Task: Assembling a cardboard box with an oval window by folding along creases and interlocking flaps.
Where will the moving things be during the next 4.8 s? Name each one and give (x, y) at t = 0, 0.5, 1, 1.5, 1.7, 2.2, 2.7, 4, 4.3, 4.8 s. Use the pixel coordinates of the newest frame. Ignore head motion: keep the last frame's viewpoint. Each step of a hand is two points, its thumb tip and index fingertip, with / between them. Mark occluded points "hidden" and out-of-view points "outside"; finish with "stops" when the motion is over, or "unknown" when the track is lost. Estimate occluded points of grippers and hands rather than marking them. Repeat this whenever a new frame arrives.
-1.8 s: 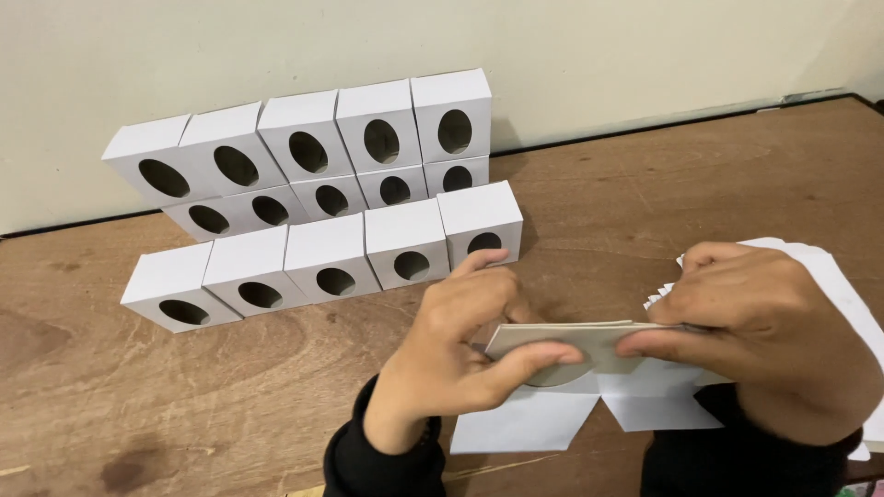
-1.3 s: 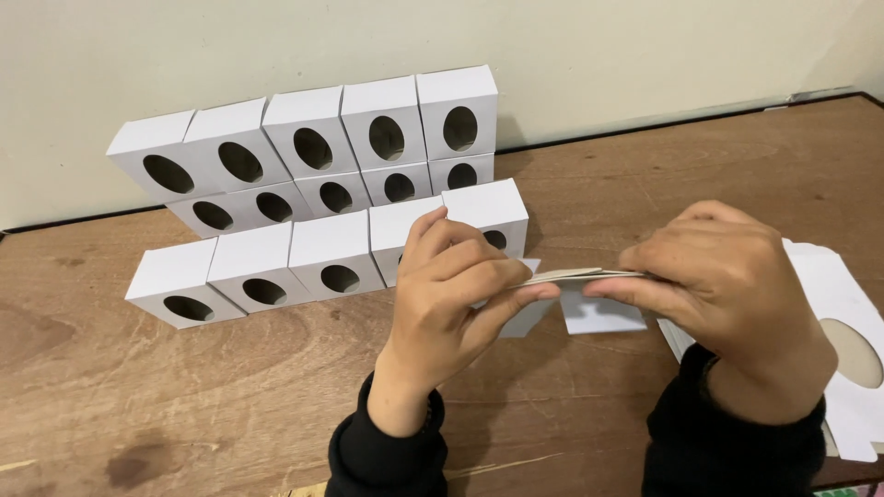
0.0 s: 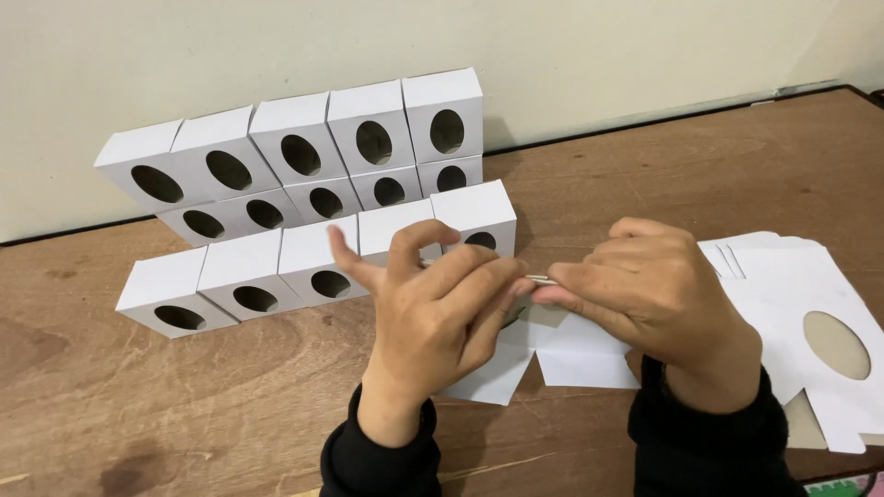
partly folded white cardboard box with oval window: (539, 331) (531, 336) (523, 362) (529, 359) (526, 361) (531, 361) (533, 362) (507, 201) (501, 220) (498, 256)
left hand: (526, 280)/(518, 272) (511, 287)/(485, 298) (503, 279)/(466, 309) (522, 283)/(489, 301) (519, 294)/(482, 317) (506, 287)/(487, 302) (491, 283)/(480, 292) (368, 263)/(394, 211) (468, 273)/(445, 207) (481, 261)/(444, 239)
right hand: (534, 292)/(562, 283) (525, 301)/(536, 288) (519, 322)/(549, 322) (522, 307)/(574, 315) (519, 319)/(576, 322) (530, 307)/(580, 320) (531, 313)/(569, 319) (649, 174)/(662, 241) (610, 201)/(592, 261) (564, 237)/(569, 274)

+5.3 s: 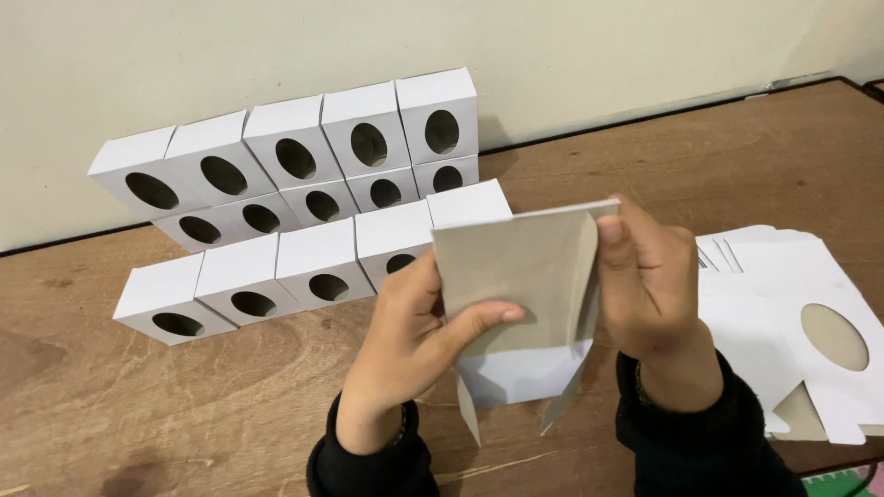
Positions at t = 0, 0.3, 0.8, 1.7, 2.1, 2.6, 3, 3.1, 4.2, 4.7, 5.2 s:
partly folded white cardboard box with oval window: (522, 304) (531, 309) (522, 308) (486, 295) (491, 291) (531, 300) (546, 314) (541, 311) (500, 299) (486, 294) (479, 272)
left hand: (513, 317)/(505, 255) (529, 316)/(517, 263) (451, 251)/(472, 293) (378, 257)/(419, 288) (385, 251)/(421, 280) (443, 256)/(473, 289) (470, 263)/(495, 295) (466, 262)/(492, 295) (402, 265)/(439, 293) (374, 253)/(415, 283) (391, 257)/(433, 285)
right hand: (608, 220)/(604, 264) (603, 239)/(605, 268) (557, 227)/(581, 286) (529, 248)/(527, 284) (527, 236)/(527, 268) (566, 215)/(583, 279) (584, 216)/(610, 289) (579, 218)/(598, 284) (519, 280)/(533, 293) (508, 264)/(550, 310) (521, 245)/(554, 286)

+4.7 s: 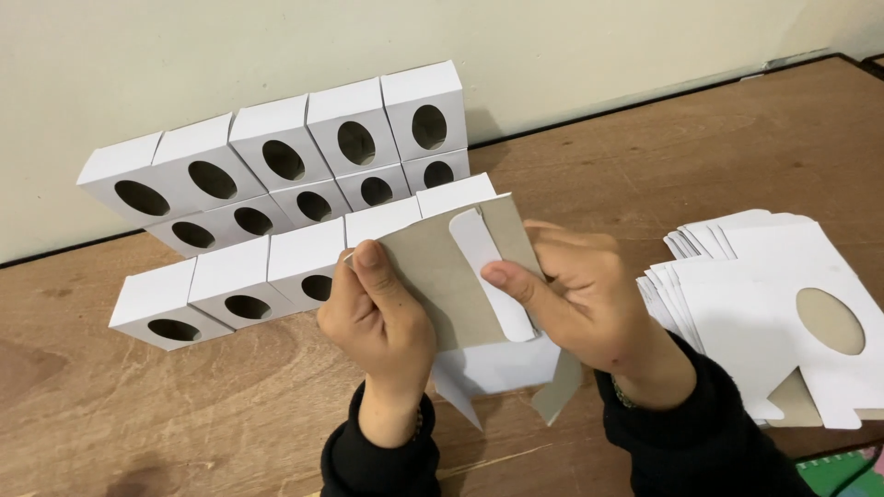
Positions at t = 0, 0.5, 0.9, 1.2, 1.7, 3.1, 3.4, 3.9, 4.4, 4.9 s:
partly folded white cardboard box with oval window: (466, 293) (459, 271) (464, 266) (482, 251) (459, 248) (489, 219) (472, 216) (505, 196) (487, 191) (485, 191)
left hand: (350, 255)/(396, 283) (369, 259)/(415, 285) (372, 251)/(423, 269) (389, 240)/(427, 262) (368, 250)/(406, 273) (413, 238)/(442, 243) (407, 247)/(434, 253) (434, 239)/(456, 273) (417, 255)/(439, 290) (441, 265)/(446, 297)
right hand: (485, 262)/(530, 307) (497, 242)/(534, 283) (512, 240)/(539, 301) (521, 234)/(536, 294) (508, 243)/(523, 294) (528, 216)/(533, 248) (525, 223)/(516, 268) (558, 203)/(548, 254) (551, 213)/(539, 260) (557, 218)/(542, 259)

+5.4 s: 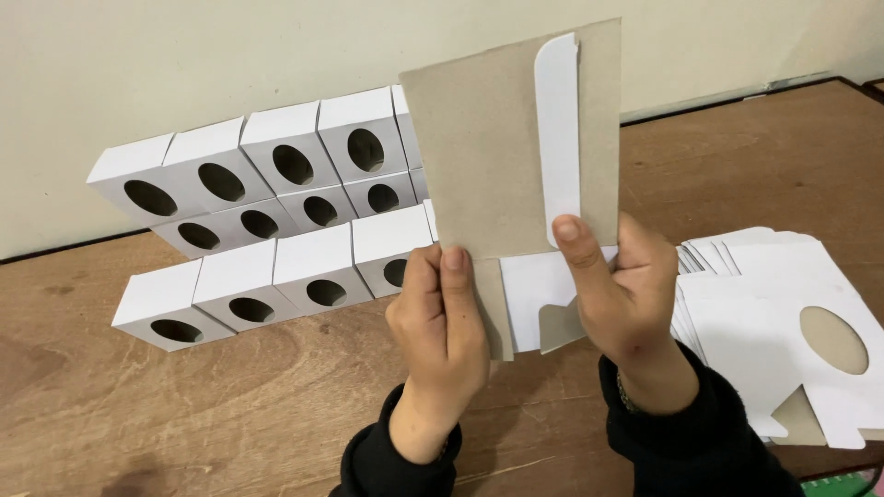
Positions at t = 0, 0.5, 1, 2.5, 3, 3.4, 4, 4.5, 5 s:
partly folded white cardboard box with oval window: (518, 191) (468, 187) (494, 169) (525, 314) (490, 287) (478, 263) (473, 262) (485, 276) (495, 319)
left hand: (443, 261)/(473, 271) (402, 265)/(433, 265) (437, 267)/(459, 274) (453, 270)/(471, 297) (395, 258)/(428, 284) (414, 239)/(380, 205) (474, 269)/(450, 219) (514, 289)/(511, 237) (491, 290)/(474, 297)
right hand: (574, 223)/(564, 261) (554, 246)/(535, 280) (608, 222)/(555, 259) (585, 218)/(556, 254) (533, 249)/(575, 193) (524, 239)/(530, 234) (518, 252)/(506, 245) (527, 269)/(510, 247) (508, 290)/(503, 281)

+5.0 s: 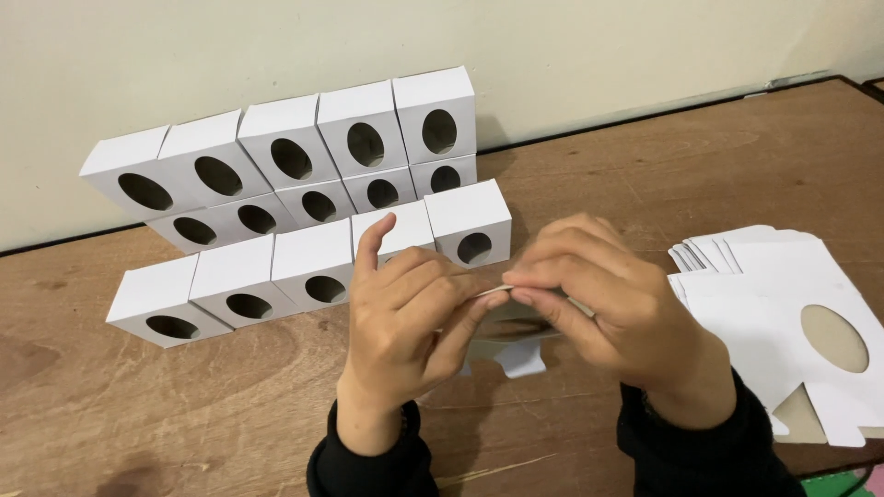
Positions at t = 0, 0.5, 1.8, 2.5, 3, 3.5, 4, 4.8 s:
partly folded white cardboard box with oval window: (504, 320) (511, 344) (420, 270) (457, 281) (512, 155) (438, 218) (476, 199) (413, 278)
left hand: (500, 291)/(482, 298) (486, 301)/(470, 315) (270, 239)/(284, 252) (337, 210)/(381, 212) (480, 318)/(323, 183) (498, 334)/(385, 184) (542, 325)/(435, 180) (256, 343)/(308, 241)
right hand: (517, 291)/(512, 282) (531, 317)/(557, 311) (521, 314)/(518, 254) (545, 243)/(528, 237) (601, 169)/(600, 157) (519, 233)/(480, 222) (562, 317)/(631, 122) (517, 427)/(495, 309)

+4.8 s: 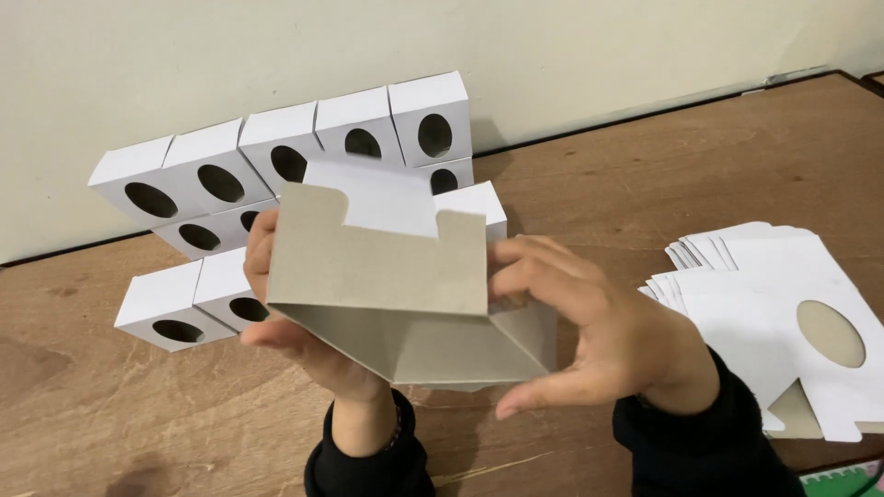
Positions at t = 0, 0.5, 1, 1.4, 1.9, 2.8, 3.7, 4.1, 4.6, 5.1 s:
partly folded white cardboard box with oval window: (401, 276) (440, 271) (474, 308) (502, 329) (501, 318) (492, 315) (457, 302) (468, 280) (535, 211) (467, 183)
left hand: (249, 338)/(300, 242) (420, 310)/(407, 267) (443, 296)/(420, 307) (488, 294)/(458, 300) (475, 273)/(470, 294) (457, 252)/(438, 284) (379, 233)/(390, 300) (321, 254)/(320, 209) (474, 263)/(462, 253) (431, 247)/(418, 248)
right hand: (505, 419)/(482, 305) (484, 378)/(492, 251) (502, 305)/(500, 314) (498, 287)/(501, 314) (519, 252)/(544, 304) (502, 247)/(525, 298) (471, 242)/(500, 275) (515, 225)/(531, 276) (628, 170)/(625, 235) (566, 216)/(559, 162)

